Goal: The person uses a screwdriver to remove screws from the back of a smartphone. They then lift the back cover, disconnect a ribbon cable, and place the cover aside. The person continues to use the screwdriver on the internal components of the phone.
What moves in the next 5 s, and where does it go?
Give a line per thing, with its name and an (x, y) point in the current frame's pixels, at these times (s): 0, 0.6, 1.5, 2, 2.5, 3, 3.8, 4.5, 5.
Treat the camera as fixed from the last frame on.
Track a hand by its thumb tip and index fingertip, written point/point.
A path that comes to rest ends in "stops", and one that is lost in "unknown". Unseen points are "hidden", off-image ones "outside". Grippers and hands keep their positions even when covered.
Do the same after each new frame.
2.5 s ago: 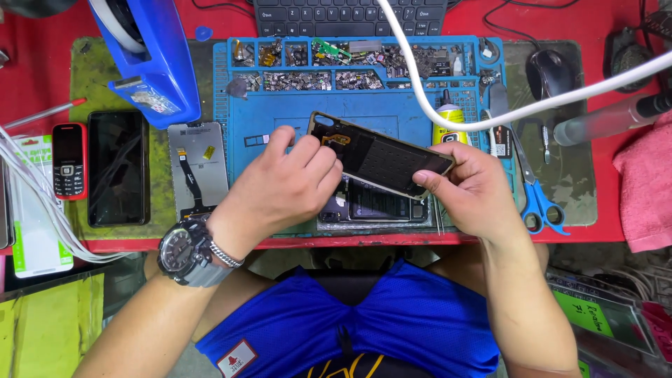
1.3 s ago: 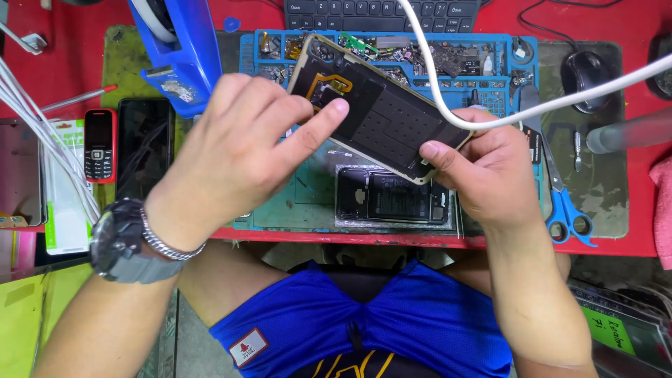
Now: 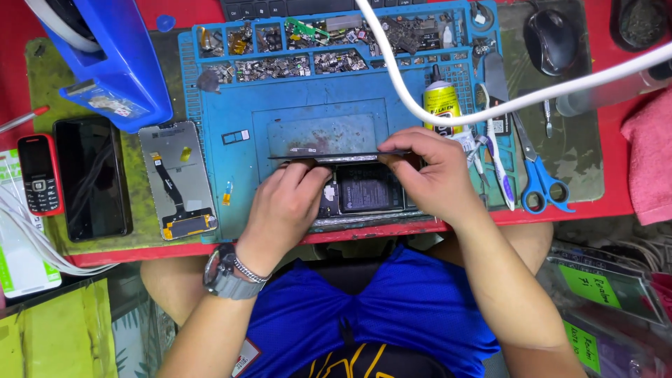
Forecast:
phone back cover with ribbon cable: (341, 158) (342, 144) (334, 151) (336, 153) (338, 153) (333, 153) (332, 137) (312, 151) (295, 158)
left hand: (319, 180)/(325, 173) (322, 174)/(341, 162) (328, 173)/(332, 171) (329, 178)/(333, 174) (327, 180)/(335, 171) (325, 206)/(336, 173) (278, 141)/(282, 116) (264, 194)/(265, 195) (268, 198)/(268, 209)
right hand: (386, 154)/(380, 150) (386, 146)/(386, 134) (377, 151)/(374, 141) (379, 151)/(378, 142) (385, 148)/(379, 143) (381, 154)/(375, 143) (424, 132)/(423, 106) (333, 146)/(323, 142) (323, 156)/(329, 155)

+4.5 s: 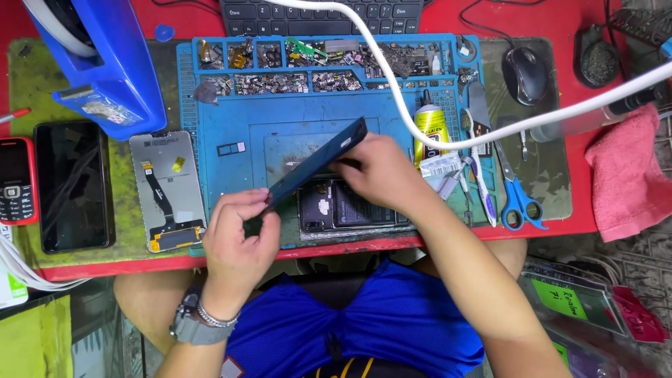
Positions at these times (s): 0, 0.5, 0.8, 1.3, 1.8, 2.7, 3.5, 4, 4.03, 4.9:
phone back cover with ribbon cable: (313, 166) (297, 172) (330, 150) (333, 142) (337, 146) (333, 151) stops
left hand: (264, 207)/(266, 208) (269, 211)/(270, 221) (277, 168)/(283, 161) (278, 150)/(291, 124) (286, 183)/(287, 118) (317, 218)/(317, 209) (323, 223)/(322, 211) (321, 224)/(323, 214) (321, 225)/(322, 215) (327, 226)/(324, 209)
right hand: (332, 162)/(323, 158) (321, 171)/(326, 170) (386, 196)/(393, 193) (351, 192)/(345, 183) (332, 189)/(329, 180) (331, 192)/(325, 175) (332, 194)/(329, 180) (331, 195)/(333, 182) (331, 195)/(333, 182) (333, 185)/(334, 184)

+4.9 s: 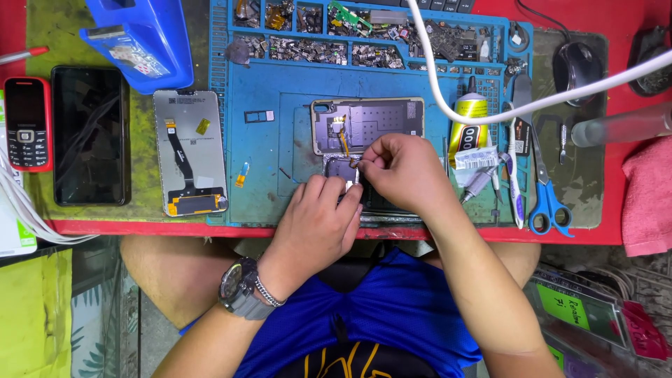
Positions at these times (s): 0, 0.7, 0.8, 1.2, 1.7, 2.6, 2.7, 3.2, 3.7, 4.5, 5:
phone back cover with ribbon cable: (368, 125) (368, 125) (368, 125) (389, 123) (388, 120) (394, 169) (393, 168) (396, 154) (384, 122) (386, 119) (411, 147)
gray precision screwdriver: (478, 182) hidden hidden hidden (489, 183) (471, 100) (438, 101) (434, 87) (482, 128) (454, 156) (528, 123)
left hand: (358, 208)/(357, 190) (364, 207)/(366, 178) (365, 209)/(366, 182) (343, 143)/(360, 111) (333, 145)/(347, 100) (323, 169)/(335, 162) (322, 170)/(337, 163) (318, 161)/(337, 140) (339, 132)/(345, 93) (355, 163)/(364, 142) (329, 151)/(336, 143)
right hand: (366, 166)/(366, 165) (465, 127)/(457, 130) (464, 129)/(456, 127) (483, 168)/(479, 162) (478, 189)/(516, 154) (455, 110)/(497, 69) (428, 111)/(457, 67) (422, 99)/(453, 50) (463, 139)/(515, 99) (437, 167)/(478, 133) (500, 124)/(570, 94)

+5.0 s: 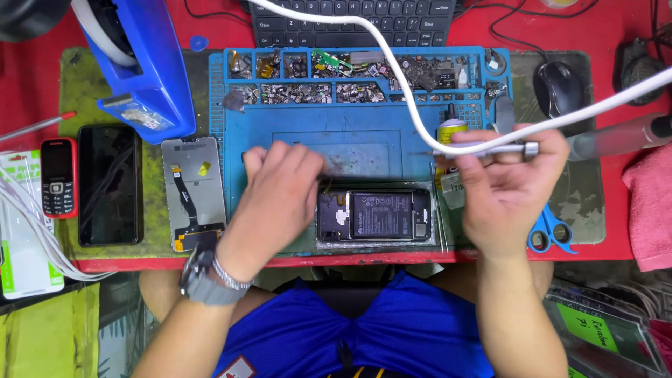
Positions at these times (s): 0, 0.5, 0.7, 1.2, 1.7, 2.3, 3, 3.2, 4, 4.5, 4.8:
phone back cover with ribbon cable: (370, 184) (372, 193) (373, 190) (359, 157) stops
gray precision screwdriver: (485, 152) (386, 124) (403, 124) (431, 148) (425, 141) (409, 192) (381, 211) (371, 214) (365, 210) (348, 215) (343, 222)
left hand: (313, 186)/(318, 178) (314, 208)/(329, 193) (316, 203)/(334, 188) (358, 150)/(357, 157) (352, 142)/(348, 149) (345, 206)/(341, 205) (340, 215)/(340, 215) (340, 221)/(334, 221) (327, 231)/(345, 208) stops
right hand: (462, 153)/(520, 123) (381, 131)/(392, 101) (398, 130)/(418, 92) (423, 154)/(464, 133) (421, 144)/(457, 120) (400, 203)/(447, 175) (385, 222)/(412, 198) (379, 222)/(394, 201) (369, 218)/(378, 195) (358, 226)/(348, 211) (357, 229)/(343, 220)

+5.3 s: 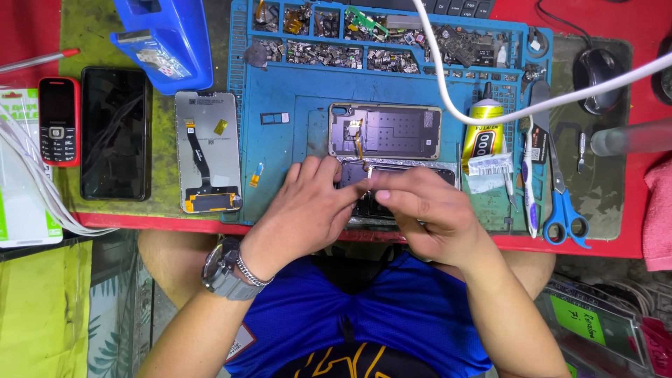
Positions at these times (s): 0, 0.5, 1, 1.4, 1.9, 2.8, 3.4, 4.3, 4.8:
gray precision screwdriver: (374, 194) (405, 184) (455, 192) (451, 192) (453, 191) (398, 185) (391, 203) (355, 230) (346, 223)
left hand: (348, 206)/(358, 189) (348, 209)/(363, 188) (366, 216)/(369, 177) (375, 213)/(374, 174) (340, 219)/(338, 184) (347, 216)/(332, 181) (346, 213)/(331, 183) (346, 215)/(330, 184) (354, 236)/(342, 227)
right hand: (394, 204)/(377, 196) (406, 191)/(431, 149) (452, 197)/(498, 170) (451, 198)/(493, 172) (453, 196)/(491, 168) (400, 194)/(429, 164) (389, 213)/(415, 184) (350, 239)/(340, 249) (366, 244)/(350, 237)

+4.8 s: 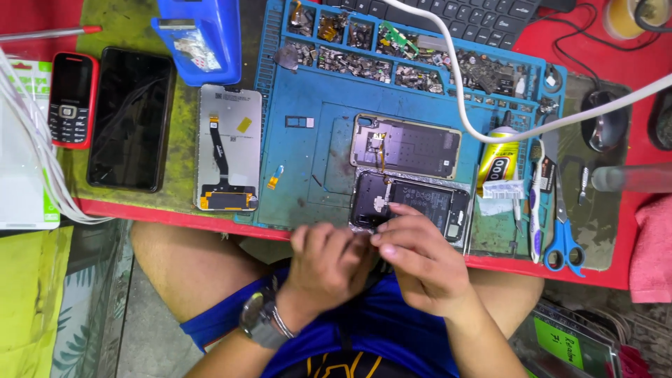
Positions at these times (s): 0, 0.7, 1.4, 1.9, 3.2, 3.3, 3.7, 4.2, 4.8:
gray precision screwdriver: (376, 237) (381, 232) (402, 229) (423, 225) (454, 226) (456, 225) (460, 226) (469, 229) (501, 203)
left hand: (372, 248)/(362, 239) (368, 259)/(363, 228) (370, 238)/(369, 220) (374, 231)/(378, 228) (380, 227)/(371, 221) (380, 224)/(372, 218) (384, 225)/(374, 216) (376, 223)/(368, 216) (376, 222)/(365, 219)
right hand: (393, 259)/(382, 252) (400, 246)/(395, 239) (411, 233)/(423, 218) (432, 229)/(451, 212) (465, 231)/(494, 211) (465, 230)/(495, 211) (467, 231)/(495, 212) (473, 233)/(502, 213) (495, 212)/(524, 177)

